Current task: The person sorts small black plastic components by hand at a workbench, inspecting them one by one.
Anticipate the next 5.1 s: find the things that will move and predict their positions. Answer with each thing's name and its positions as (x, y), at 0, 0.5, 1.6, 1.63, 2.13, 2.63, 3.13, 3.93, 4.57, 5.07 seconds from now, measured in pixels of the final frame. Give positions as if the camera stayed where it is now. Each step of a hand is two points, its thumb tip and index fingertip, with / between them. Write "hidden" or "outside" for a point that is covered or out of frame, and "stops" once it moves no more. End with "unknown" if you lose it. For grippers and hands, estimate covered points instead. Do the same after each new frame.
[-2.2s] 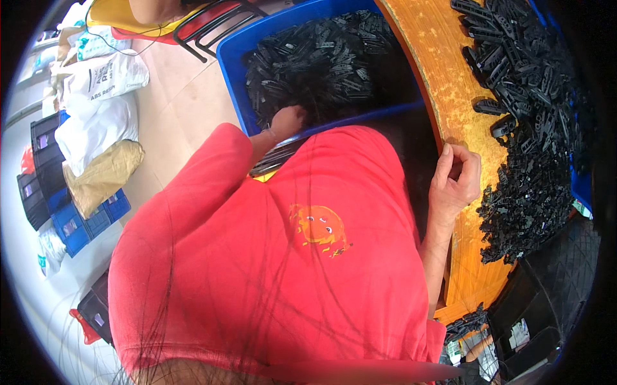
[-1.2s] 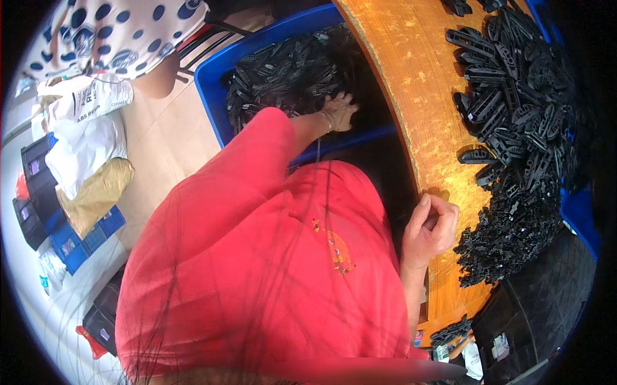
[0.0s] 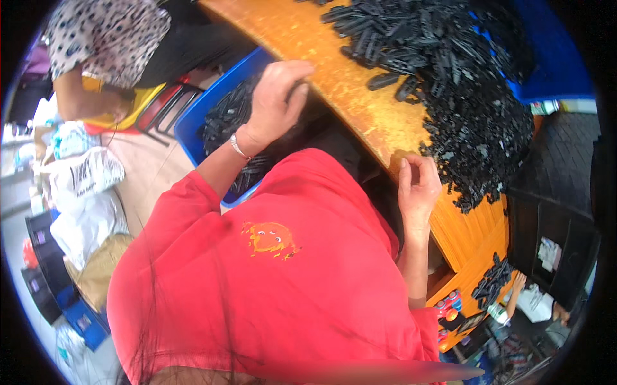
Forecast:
long black plastic housing: (383, 81) (393, 86) (391, 110) (391, 110) (396, 119) (387, 118) (367, 135) (332, 155) hidden hidden
left hand: (303, 88)/(311, 72) (383, 90)/(383, 84) (386, 117)/(388, 106) (387, 119)/(389, 107) (389, 111)/(393, 107) (387, 131)/(399, 118) (370, 152)/(378, 139) (322, 162)/(334, 149) (279, 155)/(279, 144) (299, 149)/(303, 144)
right hand: (406, 160)/(410, 160) (428, 167)/(432, 165) (402, 127)/(415, 130) (401, 126)/(415, 129) (404, 127)/(415, 128) (398, 132)/(402, 128) (383, 148)/(384, 144) (336, 166)/(342, 148) (334, 179)/(336, 158) (335, 179)/(335, 164)

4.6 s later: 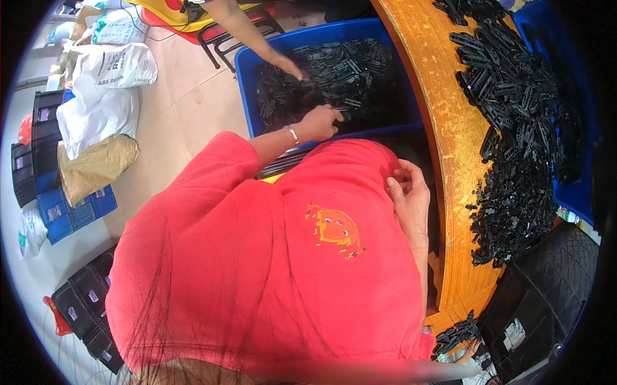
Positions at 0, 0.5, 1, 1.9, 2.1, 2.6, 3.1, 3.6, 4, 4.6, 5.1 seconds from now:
long black plastic housing: hidden hidden hidden (465, 114) (465, 118) (471, 126) (465, 129) (454, 142) (452, 142) hidden hidden
small black plastic clip: hidden hidden hidden (474, 178) (469, 163) (477, 138) hidden hidden hidden hidden hidden
left hand: (335, 130)/(340, 120) (363, 135)/(368, 132) (456, 88)/(466, 80) (454, 112)/(463, 106) (456, 117)/(464, 109) (464, 135)/(475, 125) (456, 141)/(469, 133) (450, 155)/(459, 145) (451, 159)/(457, 150) (396, 93)/(402, 90) (455, 81)/(460, 76)
right hand: (389, 181)/(399, 164) (392, 183)/(398, 169) (474, 185)/(478, 182) (474, 182)/(480, 180) (469, 169)/(476, 167) (475, 145)/(482, 145) (471, 148)/(476, 146) (463, 161)/(467, 158) (453, 164)/(462, 158) (429, 166)/(437, 158) (487, 180)/(490, 176)

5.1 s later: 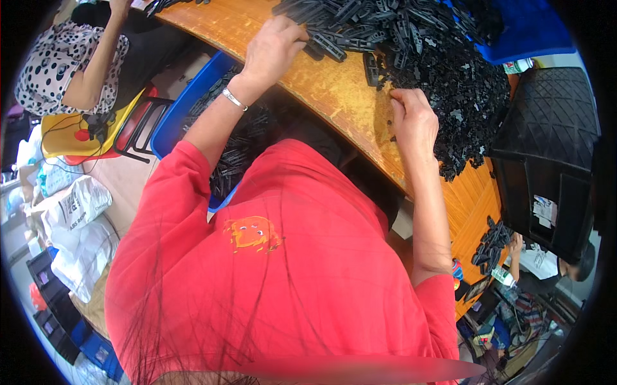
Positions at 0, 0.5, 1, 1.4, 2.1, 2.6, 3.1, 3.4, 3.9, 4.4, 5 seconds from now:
long black plastic housing: (310, 48) (310, 68) (320, 68) (332, 89) (331, 89) (324, 81) (318, 90) hidden hidden hidden hidden
long black plastic housing: (329, 48) (329, 48) (329, 48) (329, 48) (329, 48) (329, 48) (329, 48) (329, 48) (330, 51) (337, 59) (342, 67)
small black plastic clip: hidden (380, 88) (349, 86) (341, 82) (340, 78) (334, 84) hidden hidden hidden hidden hidden
small black plastic clip: hidden hidden hidden hidden hidden hidden hidden hidden hidden (394, 100) (380, 96)
left hand: (300, 44)/(301, 37) (302, 75)/(301, 68) (309, 79)/(308, 68) (324, 88)/(329, 83) (329, 93)/(335, 70) (326, 92)/(328, 65) (323, 102)/(328, 82) (272, 122)/(276, 113) (319, 54)/(326, 43) (325, 65)/(323, 58) (337, 73)/(338, 67)
right hand: (396, 100)/(396, 96) (385, 93)/(387, 87) (346, 93)/(360, 90) (343, 85)/(355, 83) (345, 88)/(349, 82) (338, 94)/(341, 89) (319, 109)/(333, 105) (314, 127)/(324, 124) (389, 129)/(395, 128) (400, 104)/(402, 99) (381, 103)/(389, 96)

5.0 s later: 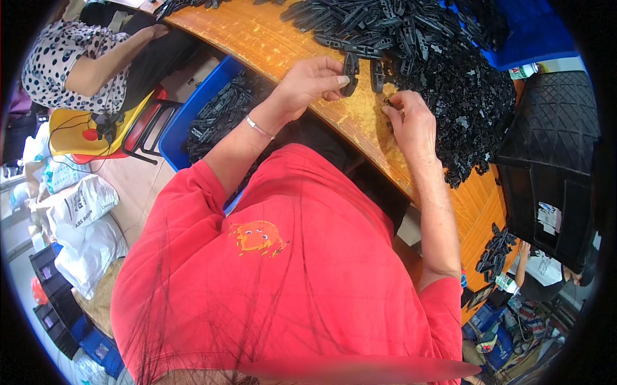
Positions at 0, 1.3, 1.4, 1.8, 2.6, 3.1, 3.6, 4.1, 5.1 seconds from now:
long black plastic housing: (349, 74) (357, 86) (355, 85) (356, 88) hidden hidden hidden hidden hidden
long black plastic housing: (377, 75) (377, 75) (377, 75) (377, 75) (377, 75) (378, 85) (373, 91) (375, 88) (363, 103)
small black plastic clip: (387, 103) (364, 93) hidden hidden hidden hidden hidden hidden hidden
small black plastic clip: hidden hidden hidden hidden hidden (384, 112) (386, 98) hidden hidden
left hand: (344, 80)/(345, 74) (359, 100)/(363, 73) (358, 102)/(363, 73) (361, 100)/(369, 79) (299, 80)/(303, 72) (373, 77)/(379, 72) (361, 92)/(368, 80) (379, 100)/(386, 85) (366, 111)/(377, 100)
right hand: (388, 109)/(396, 103) (365, 97)/(370, 93) (362, 99)/(368, 95) (357, 106)/(368, 100) (402, 128)/(408, 123) (390, 115)/(393, 110) (384, 107)/(395, 104) (391, 104)/(397, 101) (367, 116)/(374, 107)

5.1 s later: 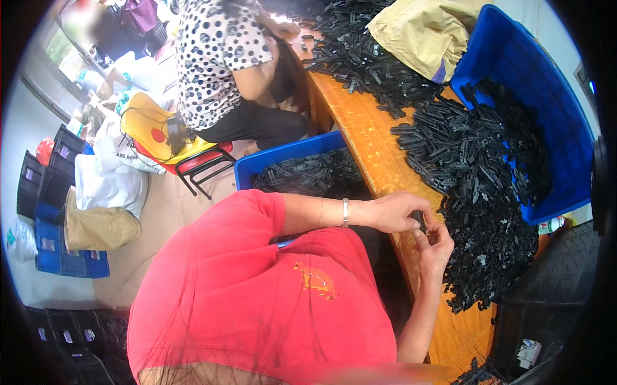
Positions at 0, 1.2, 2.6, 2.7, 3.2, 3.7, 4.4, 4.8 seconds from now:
long black plastic housing: hidden (416, 171) (432, 203) (433, 204) (432, 203) (418, 215) (366, 195) hidden
small black plastic clip: hidden (436, 233) (442, 207) (442, 208) (434, 211) hidden hidden hidden
left hand: (418, 226)/(429, 221) (411, 173)/(414, 165) (426, 196)/(433, 196) (426, 196)/(434, 196) (429, 193)/(437, 195) (427, 205)/(426, 213) (372, 210)/(374, 208) (430, 213)/(441, 211)
right hand: (415, 232)/(423, 227) (435, 240)/(439, 233) (442, 214)/(447, 213) (442, 215)/(447, 214) (436, 219)/(442, 218) (428, 227)/(431, 224) (388, 233)/(395, 231) (436, 238)/(441, 235)

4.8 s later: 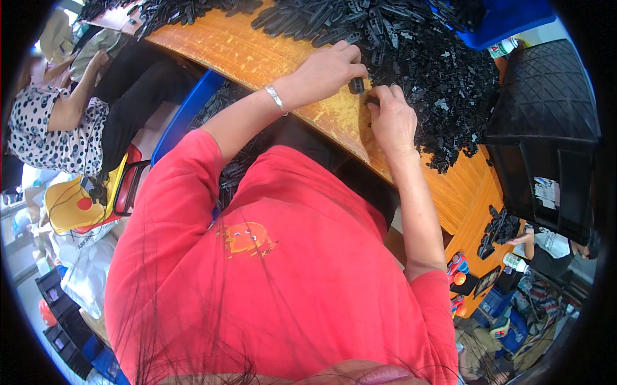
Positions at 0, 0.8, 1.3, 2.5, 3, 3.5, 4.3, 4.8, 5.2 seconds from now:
long black plastic housing: (356, 81) (341, 72) hidden (349, 85) (343, 96) (350, 99) hidden hidden hidden
long black plastic housing: (335, 51) (335, 51) (335, 51) (335, 51) (335, 51) (335, 51) (335, 51) (341, 53) (344, 67)
small black plastic clip: hidden (371, 97) (365, 97) (358, 88) hidden hidden hidden hidden hidden
small black plastic clip: hidden hidden hidden hidden hidden hidden hidden (362, 103) (355, 76)
left hand: (349, 80)/(360, 72) (344, 77)/(345, 70) unknown
right hand: (373, 103)/(376, 97) (375, 105)/(378, 97) (372, 104)/(373, 98) (367, 100)/(363, 94) (369, 105)/(362, 102) (363, 110)/(359, 107) (356, 115)/(352, 108) (368, 105)/(369, 96) (357, 84)/(365, 80)

